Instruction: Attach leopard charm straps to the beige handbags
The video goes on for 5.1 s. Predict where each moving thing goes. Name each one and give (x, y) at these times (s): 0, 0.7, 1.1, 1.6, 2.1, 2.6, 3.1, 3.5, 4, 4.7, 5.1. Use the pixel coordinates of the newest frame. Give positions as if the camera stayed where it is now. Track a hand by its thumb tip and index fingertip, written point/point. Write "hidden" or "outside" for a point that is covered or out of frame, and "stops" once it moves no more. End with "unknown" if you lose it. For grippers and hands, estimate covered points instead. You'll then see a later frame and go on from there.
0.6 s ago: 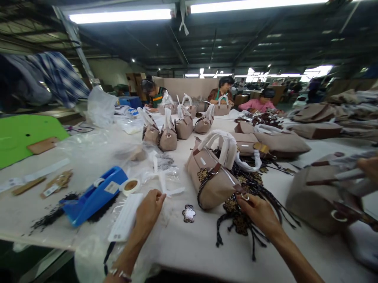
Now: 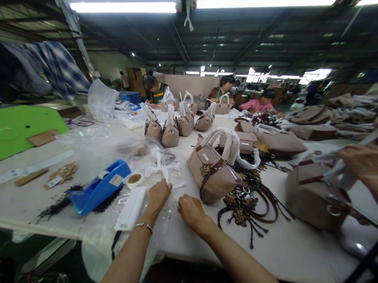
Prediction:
braided strap with leopard charm: (206, 171) (206, 171) (206, 171) (206, 171) (206, 171) (206, 171) (208, 172) (207, 176) (210, 179) stops
left hand: (168, 184)/(164, 186) (167, 183)/(165, 186) (168, 180)/(164, 178) (215, 191)/(222, 200) (223, 197)/(225, 212) (218, 188)/(221, 195) (210, 171)/(210, 168) (211, 172)/(212, 172) (209, 170)/(212, 172) (210, 169)/(214, 170) (211, 167)/(212, 170)
right hand: (181, 207)/(181, 206) (189, 212)/(187, 208) (248, 225)/(255, 235) (226, 236)/(234, 244) (225, 192)/(221, 187) (220, 182)/(222, 189) (219, 171)/(217, 175) (220, 172)/(218, 176) (220, 171)/(218, 175) (218, 169)/(217, 173) (219, 170)/(216, 172)

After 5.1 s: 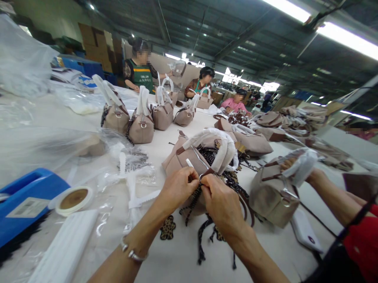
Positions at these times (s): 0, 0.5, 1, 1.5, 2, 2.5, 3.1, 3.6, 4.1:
braided strap with leopard charm: (195, 194) (191, 193) (191, 186) (196, 189) (199, 191) (200, 192) (201, 196) (196, 200) (194, 200)
left hand: (196, 181)/(198, 184) (194, 174)/(197, 177) (184, 159)/(183, 165) (193, 174)/(198, 170) (198, 176)/(202, 169) (202, 179)/(198, 168) (200, 179)/(197, 170) (201, 184)/(197, 173) (194, 189)/(197, 176)
right hand: (207, 184)/(203, 188) (216, 191)/(218, 198) (215, 190)/(215, 196) (212, 180)/(218, 184) (210, 181)/(204, 179) (212, 179)/(208, 177) (208, 179)/(200, 179) (202, 185)/(197, 191) (200, 186)/(197, 190)

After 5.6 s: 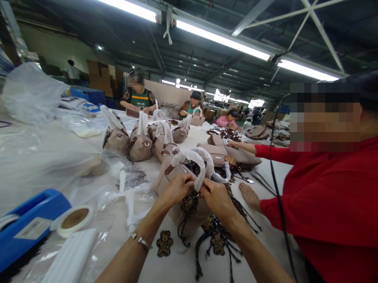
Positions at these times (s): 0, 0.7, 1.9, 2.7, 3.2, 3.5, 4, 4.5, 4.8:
beige handbag with white-wrapped handles: (182, 182) (185, 186) (196, 192) (194, 192) (195, 191) (194, 192) (192, 191) (189, 191) (189, 189)
braided strap with leopard charm: (189, 205) (192, 240) (199, 241) (194, 242) (196, 251) hidden hidden hidden hidden
left hand: (194, 184)/(197, 188) (200, 196)/(203, 198) (207, 196)/(201, 202) (205, 197)/(200, 201) (204, 196)/(201, 201) (203, 196)/(200, 202) (203, 199)/(202, 202) (204, 201)/(206, 207) (205, 201)/(204, 204)
right hand: (202, 186)/(197, 191) (210, 191)/(207, 195) (210, 204)/(208, 206) (206, 202)/(203, 204) (207, 202)/(203, 204) (208, 202)/(204, 205) (206, 205)/(206, 208) (210, 206)/(209, 212) (211, 206)/(211, 208)

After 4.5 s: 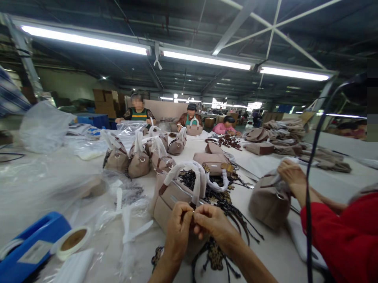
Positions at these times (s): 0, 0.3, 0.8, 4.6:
beige handbag with white-wrapped handles: (176, 201) (175, 199) (177, 196) (187, 203)
left hand: (190, 210)/(193, 216) (192, 210)/(192, 213) (195, 213)/(191, 214) (177, 248)/(179, 224)
right hand: (193, 214)/(196, 221) (195, 213)/(197, 217) (194, 213)/(196, 216) (177, 160)/(179, 158)

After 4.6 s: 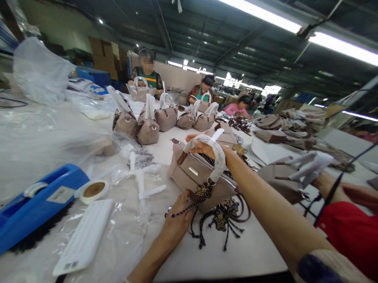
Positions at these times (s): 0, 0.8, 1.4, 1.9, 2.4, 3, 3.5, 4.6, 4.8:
braided strap with leopard charm: (203, 193) (203, 193) (203, 193) (203, 193) (203, 193) (203, 193) (203, 193) (209, 185) (210, 181)
bundle of white plastic tag fasteners: (142, 190) (142, 190) (143, 179) (149, 180) (151, 169) (146, 162) (145, 174) stops
left hand: (188, 210)/(191, 192) (153, 198)/(151, 194) (141, 190)/(136, 183) (157, 181)/(160, 186) (157, 172)/(155, 175) (155, 171)/(152, 172) (175, 206)/(178, 198) (211, 198)/(210, 199) (211, 188)/(207, 184)
right hand: (200, 133)/(200, 131) (252, 206)/(248, 202) (161, 216)/(156, 217) (152, 224)/(154, 218) (154, 211)/(159, 204) (161, 213)/(164, 212) (194, 242)/(195, 247) (232, 205)/(228, 208) (235, 195)/(232, 198)

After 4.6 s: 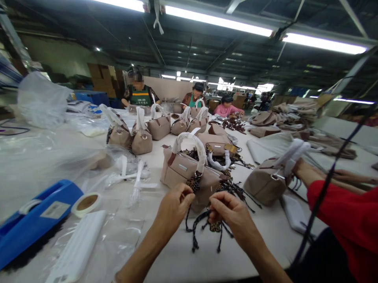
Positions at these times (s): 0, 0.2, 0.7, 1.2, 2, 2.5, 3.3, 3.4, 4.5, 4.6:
braided strap with leopard charm: (194, 185) (197, 181) (193, 188) (195, 190) (198, 195) (196, 194) (195, 196) (196, 198) (193, 189) (194, 190)
left hand: (194, 196)/(194, 198) (197, 187)/(193, 184) (195, 188)/(194, 184) (196, 184)/(197, 183) (192, 184)/(191, 180) (194, 183)/(195, 182) (194, 179)/(195, 185) (194, 181)/(195, 186) (180, 170)/(181, 175) (182, 167)/(180, 173)
right hand: (211, 199)/(211, 204) (213, 190)/(213, 193) (209, 183)/(206, 189) (203, 182)/(201, 186) (201, 184)/(200, 187) (203, 180)/(201, 185) (201, 182)/(199, 187) (201, 183)/(199, 187) (206, 175)/(204, 174) (202, 178)/(201, 176)

